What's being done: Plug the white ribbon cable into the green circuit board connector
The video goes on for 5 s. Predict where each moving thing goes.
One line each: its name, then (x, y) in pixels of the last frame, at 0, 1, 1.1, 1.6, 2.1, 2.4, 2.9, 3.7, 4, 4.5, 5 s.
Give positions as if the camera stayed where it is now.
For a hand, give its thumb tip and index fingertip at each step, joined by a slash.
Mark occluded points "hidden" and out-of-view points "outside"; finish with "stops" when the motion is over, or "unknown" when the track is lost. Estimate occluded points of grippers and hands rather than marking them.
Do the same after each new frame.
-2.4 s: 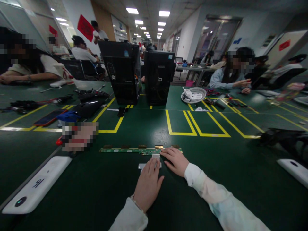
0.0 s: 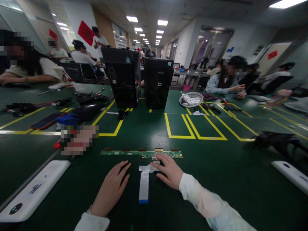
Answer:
white ribbon cable: (145, 176) (191, 191) (197, 192) (218, 182) (228, 160) (228, 149) (228, 149) (204, 150) (177, 150) (135, 174) (125, 193)
long green circuit board: (141, 153) (183, 164) (191, 165) (233, 174) (247, 163) (247, 153) stops
left hand: (128, 176)/(130, 164) (128, 176)/(130, 164) (128, 176)/(130, 164) (127, 176)/(129, 164) (127, 177)/(129, 164) (127, 177)/(129, 164) (128, 176)/(130, 164) (128, 176)/(130, 164) (123, 172)/(122, 163) (113, 171)/(111, 162) (112, 172)/(111, 161)
right hand: (158, 175)/(151, 164) (205, 190)/(197, 177) (212, 191)/(203, 178) (237, 194)/(232, 181) (239, 173)/(242, 169) (238, 158)/(243, 157) (239, 158)/(243, 157) (216, 156)/(214, 150) (188, 152)/(184, 146) (151, 173)/(145, 163) (144, 189)/(135, 174)

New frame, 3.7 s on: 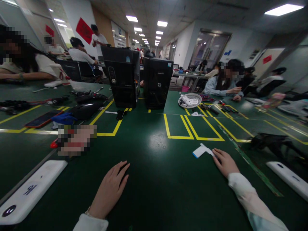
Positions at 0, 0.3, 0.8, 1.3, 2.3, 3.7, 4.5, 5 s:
white ribbon cable: (202, 151) (175, 150) (134, 174) (124, 194) stops
long green circuit board: (244, 155) (244, 155) (244, 155) (244, 155) (243, 155) hidden (206, 151) (183, 152)
left hand: (127, 176)/(129, 164) (121, 173)/(121, 163) (112, 171)/(109, 162) stops
right hand: (214, 156)/(212, 151) (187, 153)/(183, 147) (150, 173)/(144, 163) (144, 190)/(134, 175) (233, 151)/(243, 153) unknown

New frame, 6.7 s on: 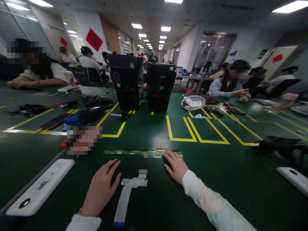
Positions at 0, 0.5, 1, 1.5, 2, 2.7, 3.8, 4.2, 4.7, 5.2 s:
white ribbon cable: (127, 192) (133, 174) (139, 173) (141, 175) (141, 175) (142, 175) (141, 172) (141, 171) stops
left hand: (119, 175)/(119, 162) (149, 189)/(152, 174) (158, 183)/(158, 168) (163, 181)/(160, 166) (165, 181)/(159, 166) (165, 180)/(160, 165) (161, 179)/(159, 165) stops

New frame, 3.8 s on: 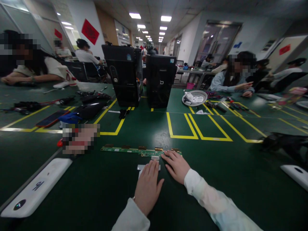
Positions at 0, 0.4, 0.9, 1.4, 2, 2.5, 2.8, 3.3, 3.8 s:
white ribbon cable: (141, 170) (141, 169) (140, 168) (140, 168) (141, 167) (143, 176) stops
left hand: (161, 178)/(159, 163) (161, 179)/(159, 163) (160, 179)/(159, 163) (162, 178)/(159, 162) (162, 173)/(160, 161) (134, 171)/(135, 158) (115, 179)/(115, 166) (116, 175)/(116, 162) (116, 173)/(116, 161)
right hand: (167, 165)/(161, 155) (167, 165)/(161, 156) (168, 165)/(161, 156) (168, 165)/(161, 156) (168, 165)/(161, 156) (167, 165)/(161, 155) (168, 164)/(161, 155) (163, 165)/(156, 161) (159, 173)/(152, 161)

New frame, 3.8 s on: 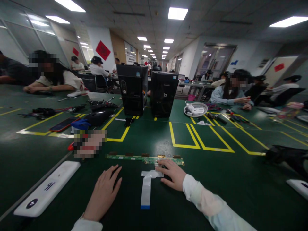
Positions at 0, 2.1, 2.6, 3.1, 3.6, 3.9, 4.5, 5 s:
white ribbon cable: (147, 182) (231, 156) (232, 160) (208, 155) (153, 173) (130, 195) (128, 200) (128, 200)
long green circuit board: (145, 159) (245, 158) (247, 161) stops
right hand: (162, 181)/(155, 169) (243, 167)/(245, 165) (243, 164)/(246, 166) (219, 160)/(219, 156) (165, 167)/(161, 163) (147, 188)/(141, 179) (180, 157)/(179, 150) (236, 157)/(242, 157)

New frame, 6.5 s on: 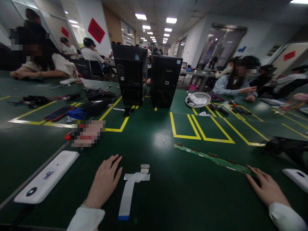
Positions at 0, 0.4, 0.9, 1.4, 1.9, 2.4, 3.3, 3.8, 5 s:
white ribbon cable: (129, 187) (129, 187) (129, 187) (129, 187) (129, 187) (142, 177) (145, 168) (144, 168) (144, 171)
long green circuit board: (213, 159) (172, 151) (143, 150) (142, 151) (142, 151) (144, 150) stops
left hand: (121, 169)/(121, 157) (121, 168)/(122, 157) (121, 169)/(121, 157) (121, 168)/(121, 157) (121, 169)/(121, 157) (139, 181)/(145, 169) (163, 179)/(162, 164) (165, 179)/(163, 163) (169, 175)/(162, 160)
right hand: (247, 175)/(249, 167) (205, 158)/(204, 150) (176, 157)/(177, 148) (173, 162)/(169, 153) (170, 160)/(164, 154) (168, 163)/(163, 155) stops

